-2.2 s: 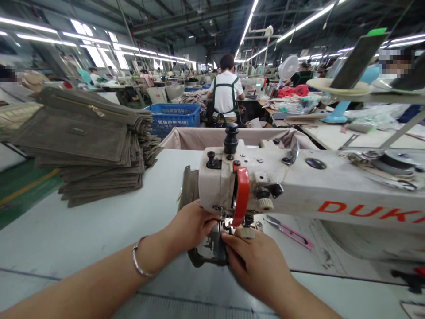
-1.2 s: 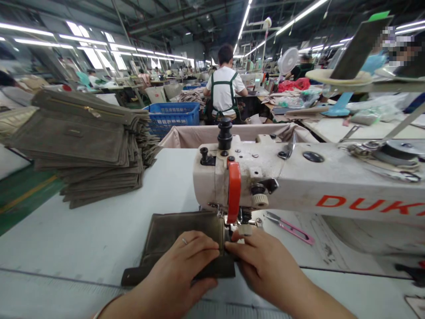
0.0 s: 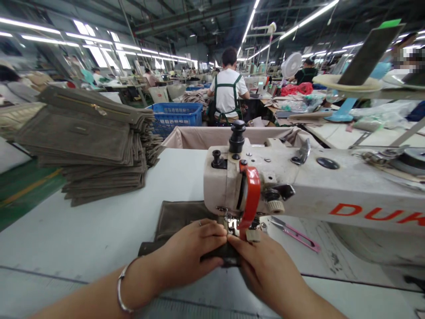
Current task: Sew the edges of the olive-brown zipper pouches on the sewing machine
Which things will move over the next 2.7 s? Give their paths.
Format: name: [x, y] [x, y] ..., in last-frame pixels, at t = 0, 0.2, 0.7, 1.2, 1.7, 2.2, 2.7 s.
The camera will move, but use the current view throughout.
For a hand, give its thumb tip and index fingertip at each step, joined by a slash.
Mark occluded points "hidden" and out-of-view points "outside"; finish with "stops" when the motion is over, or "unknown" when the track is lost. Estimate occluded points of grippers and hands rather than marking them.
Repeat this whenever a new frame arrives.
olive-brown zipper pouch: [189, 232] [190, 225] [190, 216] [194, 219] [191, 219] [192, 211] [191, 211]
left hand: [221, 259]/[233, 244] [221, 249]/[232, 235] [215, 243]/[223, 239] [220, 241]/[227, 241] [222, 238]/[228, 243] [223, 226]/[226, 232] [222, 224]/[228, 228]
right hand: [243, 253]/[227, 241] [246, 254]/[228, 239] [243, 239]/[249, 255] [240, 244]/[235, 247] [236, 244]/[229, 247] [237, 232]/[228, 232] [237, 230]/[230, 233]

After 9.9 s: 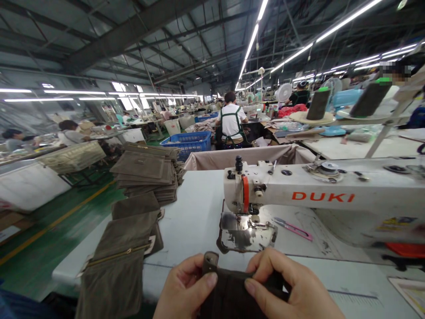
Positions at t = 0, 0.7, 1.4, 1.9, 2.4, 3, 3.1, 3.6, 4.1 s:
olive-brown zipper pouch: [238, 295] [208, 227] [211, 233] [210, 233] [212, 231] [211, 230] [211, 231] [213, 223] [213, 220]
left hand: [217, 275]/[215, 268] [232, 210]/[234, 207] [233, 231]/[242, 227] [234, 229]/[243, 227] [233, 254]/[241, 246] [234, 248]/[247, 240] [235, 249]/[248, 241] [237, 237]/[246, 231] [237, 240]/[243, 242]
right hand: [255, 285]/[257, 289] [238, 238]/[233, 238] [244, 252]/[235, 242] [242, 251]/[233, 243] [264, 238]/[258, 231] [247, 261]/[242, 262] [247, 260]/[242, 262] [248, 252]/[239, 248] [251, 250]/[241, 246]

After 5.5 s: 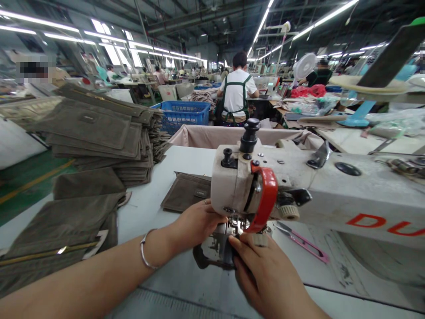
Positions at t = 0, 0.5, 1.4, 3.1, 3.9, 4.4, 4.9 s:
olive-brown zipper pouch: [196, 197] [192, 269] [206, 288] [199, 282] [205, 242] [206, 218] [204, 197]
left hand: [222, 221]/[229, 223] [219, 254]/[231, 244] [192, 238]/[202, 241] outside [218, 299]/[226, 302] [220, 259]/[230, 262] [225, 228]/[230, 232]
right hand: [241, 257]/[229, 241] [246, 263]/[228, 245] [238, 273]/[236, 266] outside unknown

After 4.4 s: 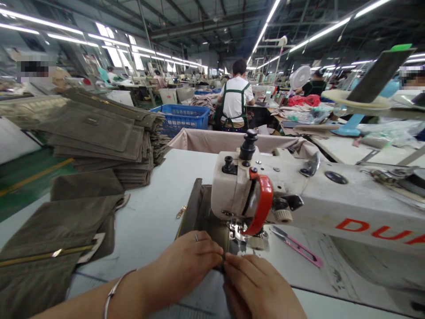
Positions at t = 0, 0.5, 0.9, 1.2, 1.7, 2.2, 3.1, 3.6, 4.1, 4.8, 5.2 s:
olive-brown zipper pouch: [205, 222] [203, 201] [202, 197] [201, 198] [186, 261] [186, 261] [187, 251] [192, 228] [200, 211] [192, 219] [194, 213]
left hand: [217, 263]/[227, 266] [222, 232]/[227, 236] [221, 223]/[225, 226] [219, 222]/[225, 225] outside/[223, 269] [214, 298]/[230, 283] [215, 289]/[231, 274] [218, 256]/[233, 242] [212, 234]/[220, 232] [227, 237]/[229, 241] [225, 232]/[228, 235]
right hand: [234, 280]/[221, 268] [238, 255]/[226, 236] [237, 251]/[227, 240] [236, 251]/[227, 237] [244, 267]/[227, 262] [242, 276]/[224, 272] [240, 274]/[224, 269] [243, 261]/[228, 247] [247, 240]/[247, 249] [241, 247]/[229, 242] [240, 241]/[228, 238]

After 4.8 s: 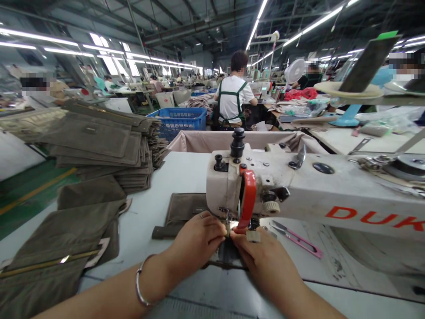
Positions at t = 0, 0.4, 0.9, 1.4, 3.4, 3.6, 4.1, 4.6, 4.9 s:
olive-brown zipper pouch: [56, 257] [56, 257] [56, 257] [56, 257] hidden hidden hidden outside outside
left hand: [227, 234]/[230, 237] [226, 229]/[229, 231] [226, 227]/[229, 228] [216, 229]/[224, 224] unknown
right hand: [241, 243]/[230, 239] [241, 237]/[229, 234] [239, 234]/[229, 232] [239, 235]/[229, 231] [214, 276]/[217, 278] unknown

